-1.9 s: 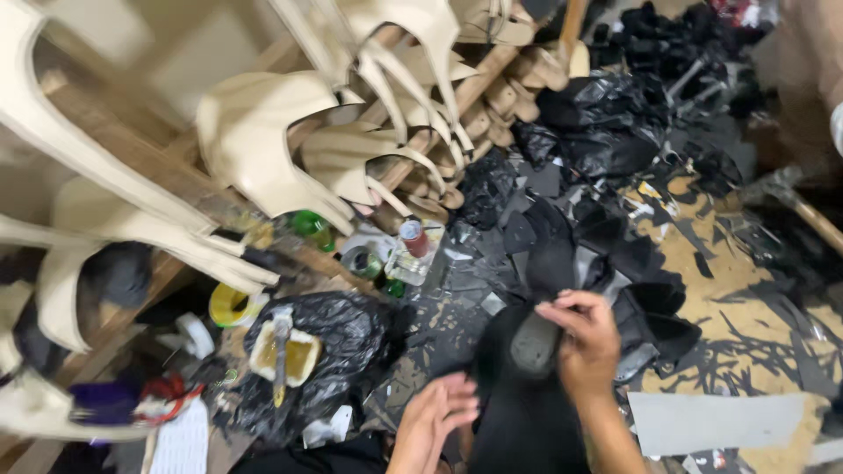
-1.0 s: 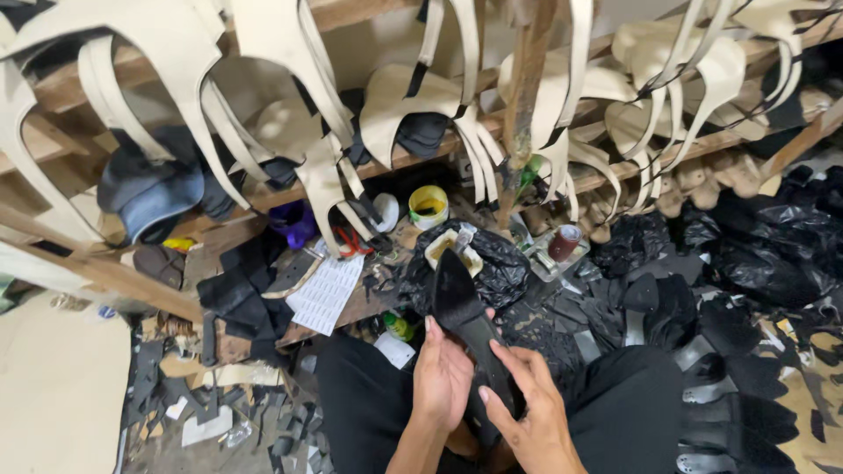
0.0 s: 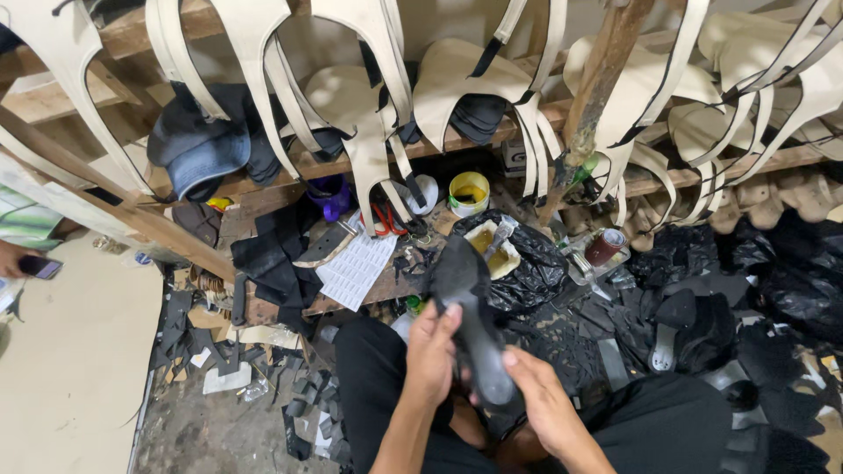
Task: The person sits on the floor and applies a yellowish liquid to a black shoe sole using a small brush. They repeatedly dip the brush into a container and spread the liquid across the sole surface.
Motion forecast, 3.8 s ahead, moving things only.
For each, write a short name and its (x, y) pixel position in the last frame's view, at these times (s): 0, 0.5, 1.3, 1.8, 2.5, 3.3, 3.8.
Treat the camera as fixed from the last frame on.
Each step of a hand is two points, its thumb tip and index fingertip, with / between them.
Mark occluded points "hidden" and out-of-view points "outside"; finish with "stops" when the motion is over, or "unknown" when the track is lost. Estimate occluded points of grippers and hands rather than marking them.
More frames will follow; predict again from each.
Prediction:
black shoe sole: (474, 323) (488, 318) (508, 331) (501, 336) (515, 342) (511, 268) (512, 267)
gray and blue baseball cap: (204, 140) (204, 140) (206, 149) (296, 308) (261, 236) (251, 217) (251, 217)
left hand: (453, 307)/(462, 292) (276, 228)/(257, 208) (256, 236)/(237, 208) (322, 395)/(309, 370) (262, 279)/(255, 266) (341, 196)/(331, 198) (318, 202)/(317, 207)
right hand: (510, 356)/(484, 364) (500, 364)/(493, 348) (520, 369)/(516, 354) (513, 374)/(509, 360) (527, 381)/(526, 365) (514, 312)/(511, 298) (513, 312)/(509, 296)

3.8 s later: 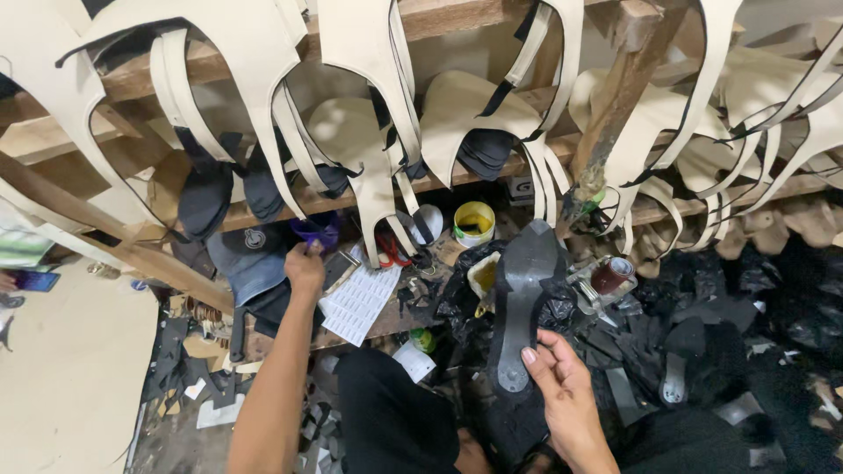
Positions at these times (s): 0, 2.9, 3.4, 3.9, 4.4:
black shoe sole: (523, 305) (553, 295) (550, 308) (555, 331) (571, 357)
purple plastic mug: (316, 232) hidden (459, 398) (312, 242) (317, 228)
left hand: (318, 237)/(317, 242) outside (405, 432)/(404, 431) (305, 258)/(314, 264) (314, 225)/(316, 231)
right hand: (526, 353)/(521, 335) (557, 343)/(553, 325) (558, 358)/(555, 342) (562, 378)/(559, 359) (577, 402)/(578, 384)

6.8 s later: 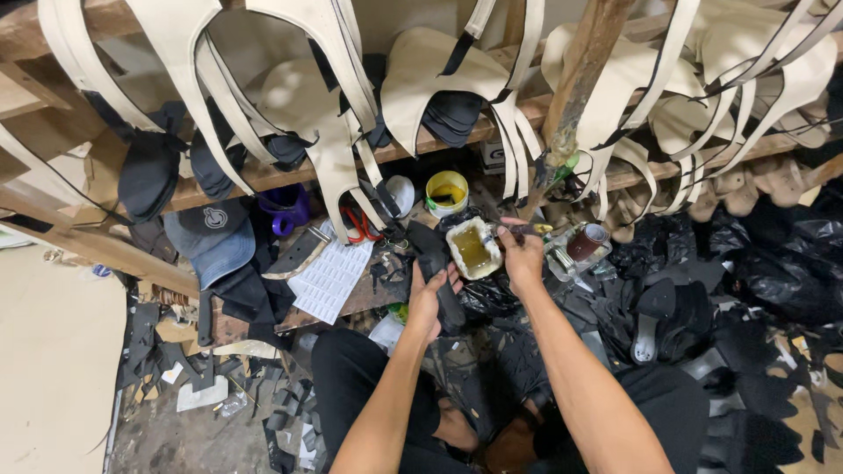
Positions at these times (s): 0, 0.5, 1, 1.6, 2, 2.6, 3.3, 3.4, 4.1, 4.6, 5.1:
black shoe sole: (437, 274) (438, 278) (430, 279) (431, 330) (442, 336) (454, 323) (436, 312) (438, 312) (446, 305) (459, 303) (462, 302)
small yellow-handled brush: (519, 229) (528, 223) (574, 246) (513, 266) (560, 304) (522, 349) (526, 343) (527, 345) (556, 324) (582, 263) (589, 267)
left hand: (443, 272)/(426, 252) (445, 274)/(428, 253) (435, 277)/(423, 257) (400, 317)/(441, 307) (409, 318)/(461, 314) (439, 323)/(456, 297) (393, 300)/(416, 269) (395, 301)/(417, 268) (366, 306)/(409, 273) (363, 317)/(417, 301) (385, 323)/(416, 308)
right hand: (498, 224)/(500, 215) (517, 216)/(520, 206) (574, 236)/(564, 227) (517, 267)/(505, 257) (544, 301)/(540, 282) (484, 385)/(523, 325) (490, 380)/(531, 321) (489, 380)/(532, 321) (520, 354)/(562, 308) (542, 286)/(591, 239) (547, 291)/(599, 245)

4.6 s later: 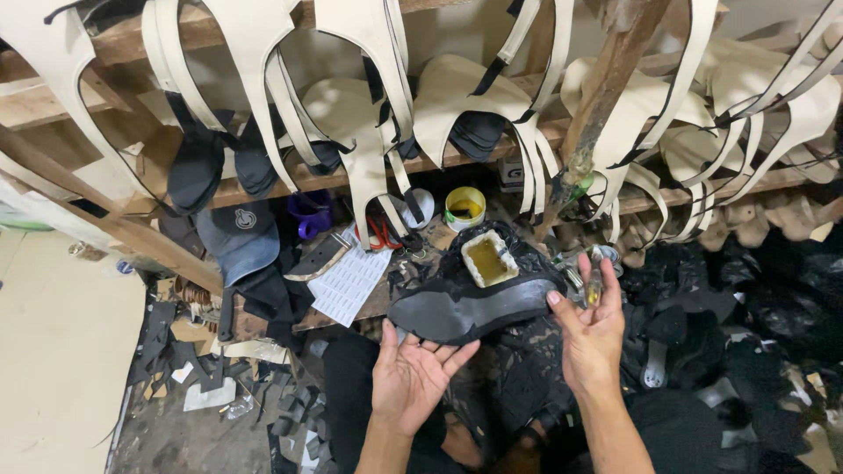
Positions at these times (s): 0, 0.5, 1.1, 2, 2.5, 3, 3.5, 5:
black shoe sole: (474, 311) (477, 310) (460, 312) (455, 316) (473, 369) (482, 381) (458, 368) (437, 379)
small yellow-handled brush: (594, 279) (600, 282) (569, 327) (525, 356) (582, 306) (565, 296) (552, 277) (514, 253)
left hand: (383, 318)/(435, 305) (404, 324)/(433, 312) (429, 319)/(430, 295) (408, 318)/(462, 295) (428, 347)/(472, 339) (444, 369)/(495, 336) (435, 348)/(469, 319) (421, 350)/(446, 346)
right hand: (554, 299)/(602, 257) (559, 303)/(610, 263) (530, 353)/(579, 294) (492, 389)/(531, 333) (543, 339)/(589, 282) (536, 322)/(572, 270) (541, 290)/(549, 264) (502, 263)/(505, 254)

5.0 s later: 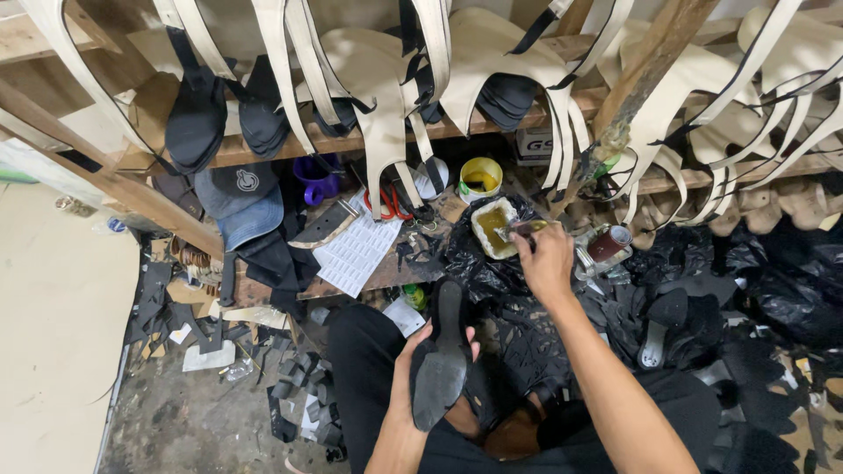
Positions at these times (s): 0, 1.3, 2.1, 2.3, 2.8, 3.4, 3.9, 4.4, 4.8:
black shoe sole: (444, 353) (449, 343) (453, 316) (460, 319) (463, 313) (459, 315) (460, 317) (456, 317) (446, 314)
small yellow-handled brush: (527, 228) (565, 233) (545, 363) (555, 335) (554, 305) (544, 353) (522, 368) (503, 408) (522, 427)
left hand: (429, 324)/(454, 320) (433, 316)/(448, 295) (436, 303)/(443, 263) (438, 304)/(445, 264) (441, 298)/(446, 261) (435, 290)/(440, 261) (439, 289)/(453, 260) (437, 286)/(450, 273) (427, 274)/(465, 285)
right hand: (513, 237)/(517, 229) (546, 238)/(544, 239) (511, 353)/(515, 332) (526, 337)/(522, 318) (521, 319)/(515, 306) (496, 357)/(499, 336) (482, 368)/(487, 342) (468, 404)/(472, 379) (482, 408)/(478, 387)

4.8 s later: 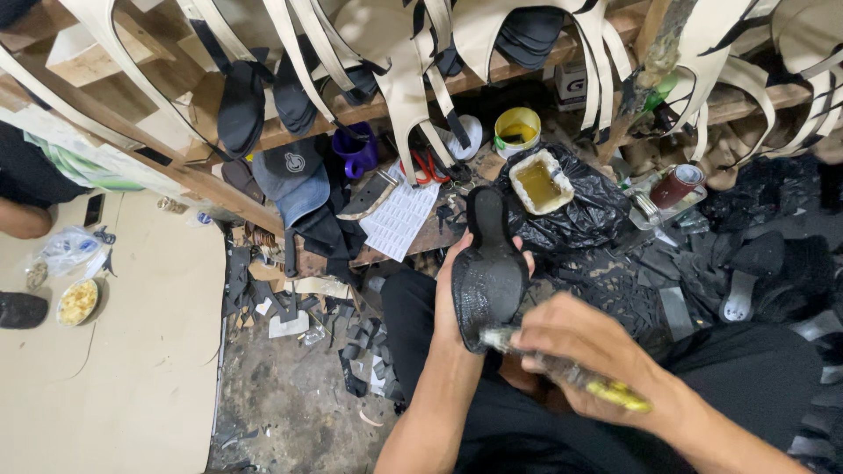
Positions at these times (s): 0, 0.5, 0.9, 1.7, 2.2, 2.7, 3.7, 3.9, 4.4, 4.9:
black shoe sole: (489, 270) (503, 263) (501, 262) (465, 243) (477, 270) (434, 313) (497, 304) stops
small yellow-handled brush: (564, 370) (532, 401) (507, 423) (586, 285) (626, 197) (568, 183) (595, 246) (615, 222) (619, 233) (594, 298)
left hand: (467, 232)/(507, 239) (480, 229)/(504, 201) (483, 230)/(505, 197) (406, 227)/(434, 188) (410, 269)/(438, 244) (394, 325)/(416, 283) (465, 319)/(493, 263) (470, 324)/(496, 267) (478, 323)/(505, 266) (469, 309)/(494, 250)
right hand: (523, 354)/(515, 332) (519, 397)/(499, 361) (501, 403)/(486, 376) (602, 285)/(563, 274) (608, 203)/(597, 196) (553, 195)/(564, 191) (558, 237)/(557, 219) (577, 229)/(574, 210) (569, 246)/(565, 231) (538, 294)/(542, 269)

